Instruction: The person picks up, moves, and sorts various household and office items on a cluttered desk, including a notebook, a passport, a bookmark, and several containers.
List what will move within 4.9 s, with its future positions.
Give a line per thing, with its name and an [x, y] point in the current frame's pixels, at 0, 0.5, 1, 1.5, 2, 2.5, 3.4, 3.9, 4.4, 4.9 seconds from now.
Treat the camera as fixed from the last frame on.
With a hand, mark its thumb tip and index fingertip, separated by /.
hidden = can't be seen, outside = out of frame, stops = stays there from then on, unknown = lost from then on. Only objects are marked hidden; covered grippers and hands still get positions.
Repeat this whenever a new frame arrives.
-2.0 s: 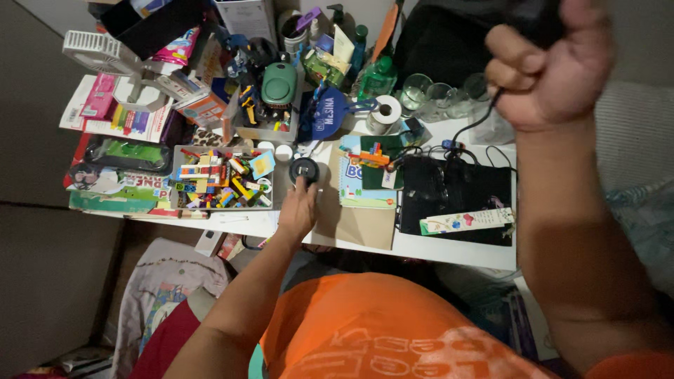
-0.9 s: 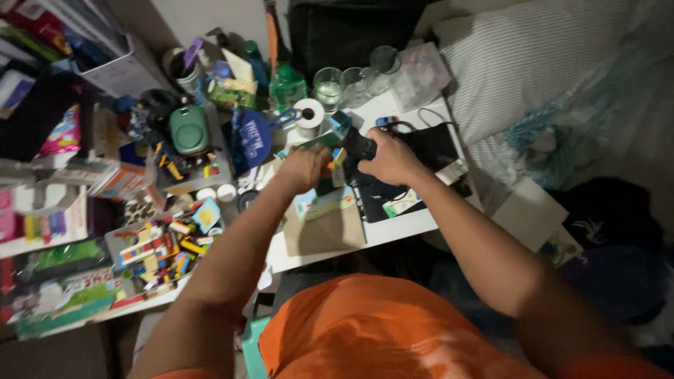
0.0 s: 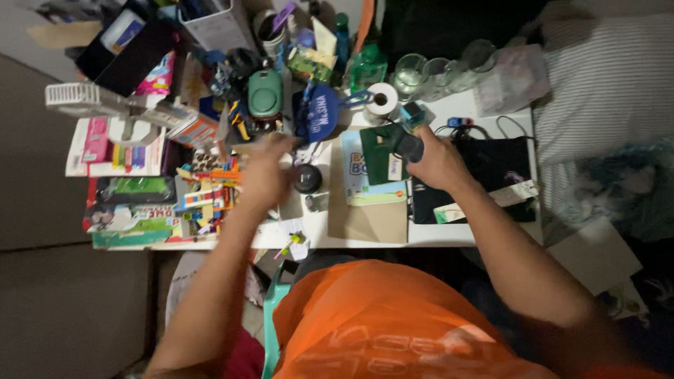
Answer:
black power adapter with cable: [409, 146] [490, 99] [653, 123] [564, 139] [579, 167] [533, 183] [481, 157] [454, 151] stops
green instant camera: [264, 94] [264, 94] [264, 94] [264, 94] [264, 94] [264, 94] [264, 94] [264, 94] [264, 94] [251, 85]
blue toy brick vehicle with black wheels: [232, 93] [232, 93] [232, 93] [232, 93] [232, 93] [232, 93] [232, 93] [232, 93] [232, 93] [203, 71]
left hand: [290, 171]/[295, 142] [447, 164]/[452, 141] [366, 103]/[369, 105] [477, 135]/[480, 128] [553, 133]/[588, 100] [526, 191]/[557, 162] [460, 171]/[455, 146] [378, 140]/[370, 129] [230, 132]/[223, 122] [212, 94]/[187, 84]
right hand: [409, 164]/[419, 133] [503, 108]/[472, 102] [669, 128]/[622, 122] [569, 153]/[537, 144] [576, 186]/[571, 186] [533, 200]/[534, 179] [493, 165]/[517, 139] [398, 134]/[398, 119] [283, 124]/[285, 107] [237, 89]/[263, 75]

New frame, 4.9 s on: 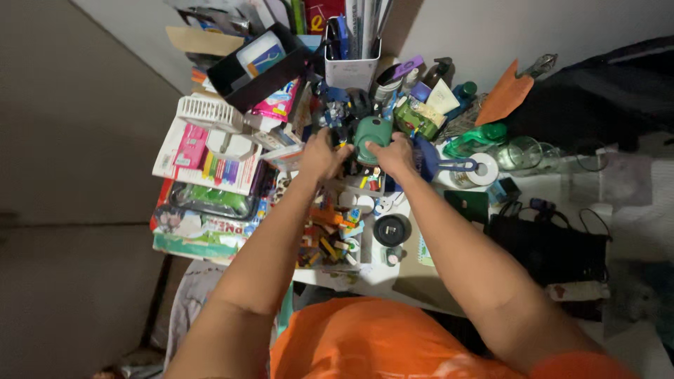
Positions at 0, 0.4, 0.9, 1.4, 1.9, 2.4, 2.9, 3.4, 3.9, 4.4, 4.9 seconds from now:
green instant camera: [372, 138] [364, 148] [403, 149] [399, 152] [489, 218] [517, 251] [510, 244] stops
blue toy brick vehicle with black wheels: [335, 116] [336, 117] [328, 118] [338, 118] [379, 124] [371, 128] [341, 123] [318, 117] [321, 111] stops
black wallet with white pattern: hidden hidden [360, 141] [360, 141] [360, 141] [360, 141] [360, 141] [360, 141] [360, 141] [356, 146] [423, 136]
left hand: [351, 148]/[324, 128] [349, 150]/[322, 125] [335, 146]/[305, 113] [341, 153]/[320, 111] [373, 156]/[359, 109] [369, 159]/[352, 117] [332, 151]/[325, 130] [320, 147]/[303, 122] stops
right hand: [368, 145]/[393, 136] [359, 150]/[368, 149] [414, 144]/[415, 143] [415, 147]/[412, 146] [513, 219]/[509, 213] [527, 257]/[541, 252] [440, 203]/[447, 192] [348, 175]/[347, 148] [369, 154]/[376, 151] [349, 140]/[370, 132] [432, 138]/[428, 132]

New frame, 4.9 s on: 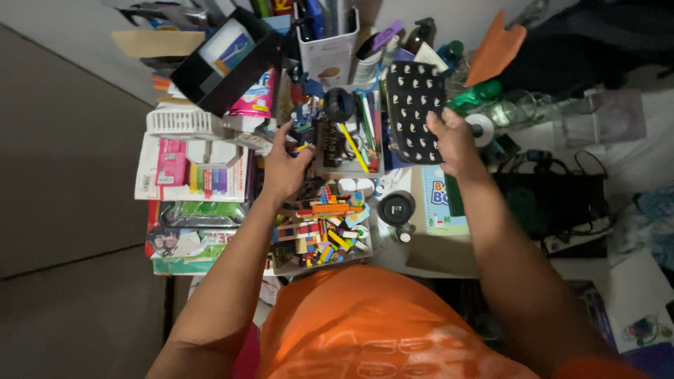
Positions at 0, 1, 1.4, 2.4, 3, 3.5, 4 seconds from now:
blue toy brick vehicle with black wheels: [306, 112] [294, 135] stops
black wallet with white pattern: [416, 112] [391, 116] [377, 119] [351, 135] [366, 127] [371, 123] [371, 128]
left hand: [312, 148]/[292, 121] [403, 155]/[389, 146] [390, 165]/[366, 104] [352, 155]/[357, 136] [367, 160]/[367, 142] [347, 161]/[359, 142] [359, 174]/[362, 136]
right hand: [432, 117]/[425, 111] [404, 124]/[379, 122] [384, 144]/[373, 124] [371, 147]/[378, 130] [354, 152]/[390, 89] [382, 129]/[395, 62] [354, 155]/[360, 140]

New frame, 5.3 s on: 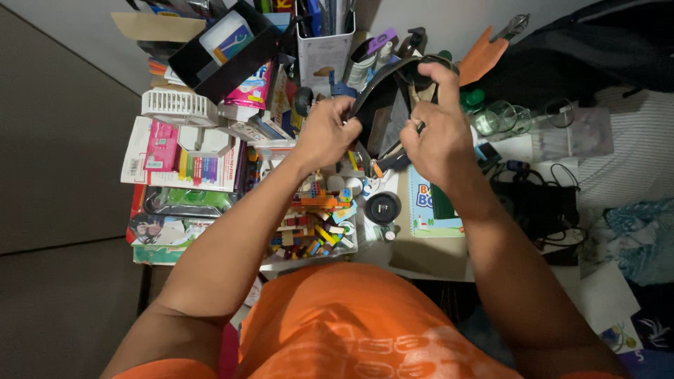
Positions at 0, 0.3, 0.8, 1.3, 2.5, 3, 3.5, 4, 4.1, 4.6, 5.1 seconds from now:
blue toy brick vehicle with black wheels: [321, 102] [321, 102] [321, 102] [321, 102] [321, 102] [321, 102] [321, 102] [339, 112] [337, 112] [351, 100] [299, 196]
black wallet with white pattern: [390, 114] [389, 119] [386, 120] [404, 142] [509, 203] [537, 214] [539, 207] stops
clear tray of colorful toy bricks: [311, 225] [311, 225] [311, 225] [311, 225] [311, 225] [311, 225] [311, 225] [311, 225] [311, 225] [311, 225] [318, 257]
left hand: [357, 123]/[362, 122] [356, 132]/[365, 127] [356, 136]/[366, 127] [391, 165]/[392, 157] [342, 148]/[338, 150] [469, 201]/[472, 198] [432, 175]/[421, 163] [294, 190]/[286, 186] [265, 202]/[258, 197] [260, 241]/[232, 242] [300, 248]/[297, 239]
right hand: [410, 125]/[415, 123] [405, 136]/[408, 133] [399, 140]/[401, 136] [451, 136]/[454, 107] [542, 214]/[534, 205] [576, 234]/[603, 221] [455, 178]/[464, 153] [346, 135]/[353, 139] [340, 132]/[349, 134] [362, 127]/[363, 126] [323, 205]/[310, 193]

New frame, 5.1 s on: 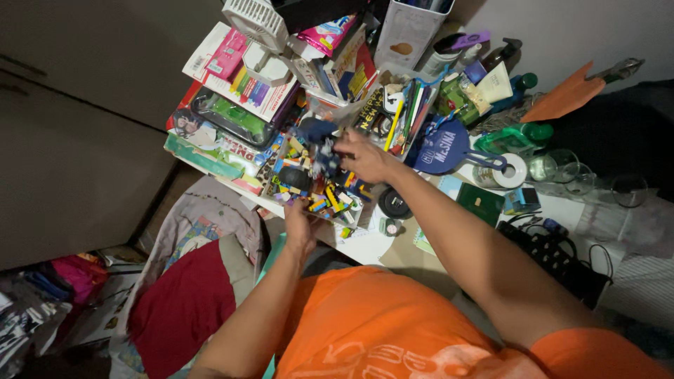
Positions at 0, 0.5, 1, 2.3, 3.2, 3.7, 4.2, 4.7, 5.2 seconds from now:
blue toy brick vehicle with black wheels: [321, 158] [320, 161] [328, 161] [542, 308] [509, 223] [530, 227] [527, 219] stops
clear tray of colorful toy bricks: [318, 189] [318, 190] [331, 187] [551, 323] [515, 244] [517, 235] [500, 213] stops
clear tray of pencils and stationery: [392, 113] [392, 113] [392, 113] [392, 113] [392, 113] [392, 113] [392, 113] [414, 126] [500, 165]
clear tray with white gears: hidden hidden hidden hidden hidden hidden hidden [407, 79] [419, 116]
left hand: [305, 201]/[305, 193] [298, 209]/[295, 206] [294, 205]/[299, 205] [506, 276]/[495, 281] [475, 219]/[463, 210] [416, 170]/[414, 166] [400, 145]/[399, 155] [382, 146]/[381, 153] [395, 136]/[390, 121]
right hand: [340, 165]/[333, 149] [338, 174]/[337, 150] [351, 177]/[347, 156] [544, 329]/[550, 315] [511, 243]/[525, 237] [517, 250]/[527, 250] [472, 173]/[472, 169] [433, 147]/[432, 143] [517, 205]/[513, 197]

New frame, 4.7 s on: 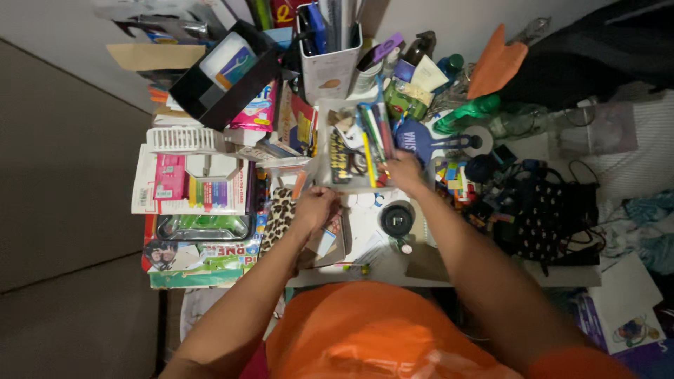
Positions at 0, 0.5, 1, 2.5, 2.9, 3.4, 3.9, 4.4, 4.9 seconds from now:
clear tray of pencils and stationery: [356, 145] [452, 158] [505, 172] [330, 269] [337, 284] stops
clear tray with white gears: [326, 118] [354, 146] [349, 143] [312, 200] [316, 195] [323, 191] [339, 195] [344, 195] [348, 195]
pair of white digital thermometers: hidden [358, 138] [355, 134] [307, 188] [314, 183] [317, 175] [321, 166] [370, 166] [374, 172]
left hand: [333, 192]/[335, 197] [340, 177]/[329, 163] [322, 155]/[314, 146] [279, 246]/[265, 239] [284, 245]/[271, 236] [299, 238]/[287, 233] [312, 240]/[299, 230] [311, 238]/[296, 219] [312, 235]/[301, 221]
right hand: [382, 165]/[379, 160] [483, 192]/[476, 184] [531, 213]/[527, 204] [353, 239]/[347, 228] [368, 223]/[367, 202] [316, 209]/[322, 174] [330, 194]/[336, 162] [371, 169]/[347, 159] [385, 163]/[352, 162]

